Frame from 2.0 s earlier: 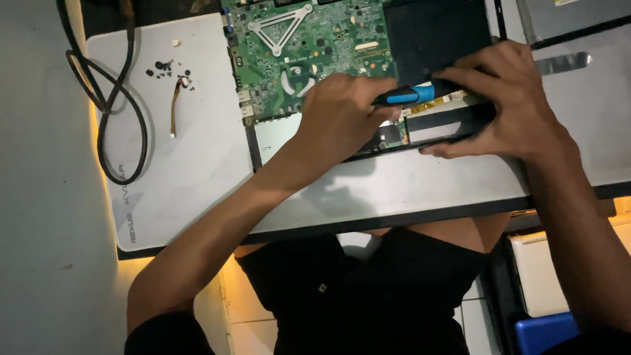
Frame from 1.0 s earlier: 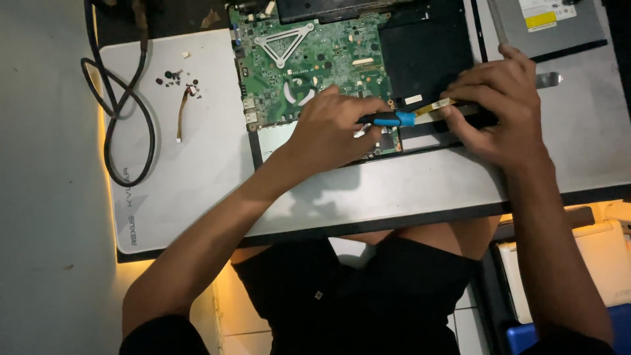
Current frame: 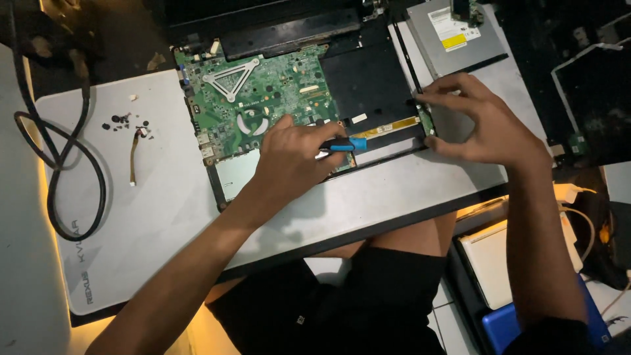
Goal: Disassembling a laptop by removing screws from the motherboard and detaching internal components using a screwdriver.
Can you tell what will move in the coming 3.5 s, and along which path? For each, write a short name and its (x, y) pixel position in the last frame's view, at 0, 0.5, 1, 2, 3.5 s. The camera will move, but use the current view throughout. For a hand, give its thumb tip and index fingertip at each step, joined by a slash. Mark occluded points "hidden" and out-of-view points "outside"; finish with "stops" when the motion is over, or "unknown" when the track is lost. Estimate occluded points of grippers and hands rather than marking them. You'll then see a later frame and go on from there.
blue and black screwdriver: (338, 145) (337, 147) (341, 153) (342, 158) (345, 162)
left hand: (340, 149)/(339, 137) (338, 153)/(339, 135) (340, 155)/(348, 137) (343, 162)/(348, 141) (353, 162)/(359, 136)
right hand: (431, 144)/(417, 95) (437, 145)/(415, 101) (439, 141)/(420, 106) (444, 144)/(430, 122) (423, 154)/(393, 109)

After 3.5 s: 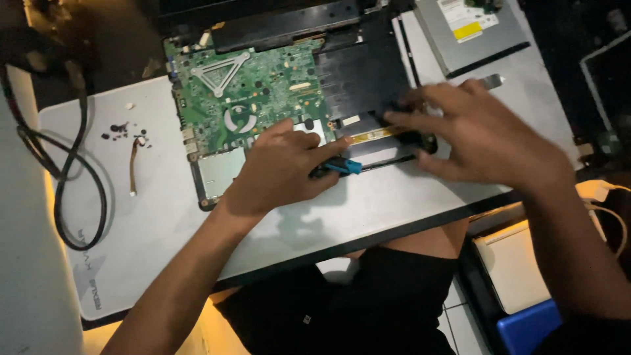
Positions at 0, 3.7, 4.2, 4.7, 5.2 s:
blue and black screwdriver: (333, 166) hidden (288, 101) (285, 93) (281, 88)
left hand: (341, 166)/(349, 140) (110, 125)/(113, 125) (193, 79)/(188, 81) (211, 85)/(196, 85) (225, 80)/(229, 67)

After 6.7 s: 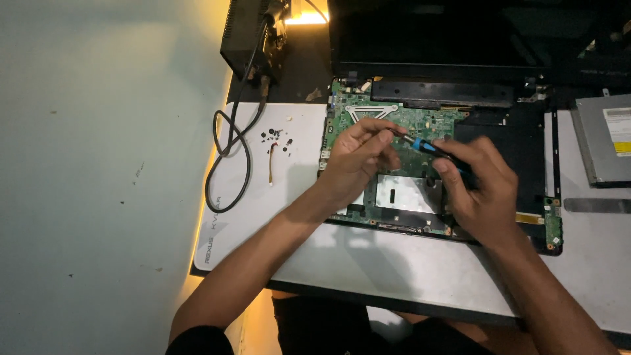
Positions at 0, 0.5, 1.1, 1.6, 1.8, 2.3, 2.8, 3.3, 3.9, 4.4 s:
blue and black screwdriver: (434, 150) (437, 159) (444, 164) (461, 175) (455, 175) (453, 175) (567, 205) (629, 196) (617, 190) (611, 189)
tiny screw: hidden hidden (402, 146) (411, 160) (406, 164) (401, 164) hidden hidden hidden hidden
left hand: (388, 136)/(393, 130) (400, 142)/(404, 130) (398, 148)/(398, 139) (412, 165)/(413, 155) (407, 169)/(408, 159) (397, 166)/(399, 161) (503, 199)/(500, 195) (571, 202)/(567, 199) (565, 202)/(564, 201) (567, 207)/(570, 198)
right hand: (437, 165)/(439, 144) (449, 162)/(435, 150) (459, 165)/(445, 152) (471, 170)/(453, 161) (466, 169)/(451, 162) (463, 177)/(451, 168) (565, 213)/(572, 197) (620, 202)/outside (610, 192)/outside (602, 187)/outside

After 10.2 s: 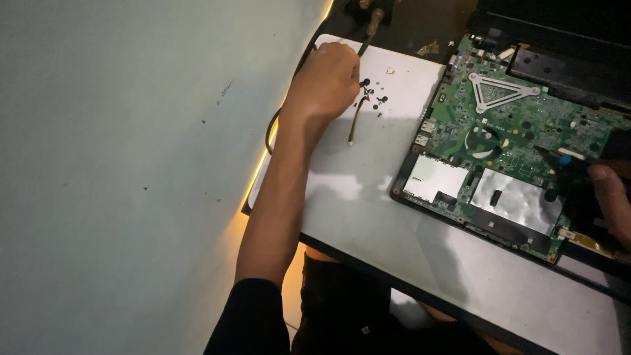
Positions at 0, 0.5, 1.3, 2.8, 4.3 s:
blue and black screwdriver: (580, 166) (580, 165) (616, 155) (589, 196) (572, 193)
left hand: (332, 83)/(345, 94) (349, 92)/(350, 92) (480, 131)/(484, 133) (534, 185)/(540, 177) (337, 90)/(348, 93)
right hand: (590, 170)/(599, 165) (588, 169)/(597, 164) (624, 168)/(616, 157) (564, 186)/(556, 165) (552, 175)/(548, 166)

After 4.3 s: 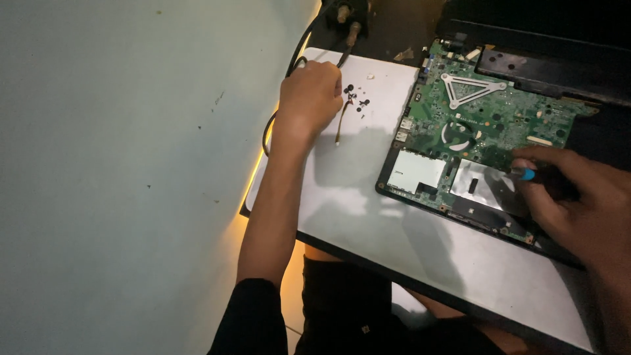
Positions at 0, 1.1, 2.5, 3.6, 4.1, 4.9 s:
blue and black screwdriver: (542, 177) (537, 182) outside outside outside outside
left hand: (322, 98)/(333, 100) (319, 97)/(339, 100) outside outside outside outside
right hand: (523, 162)/(518, 154) (523, 165)/(514, 158) outside outside outside outside

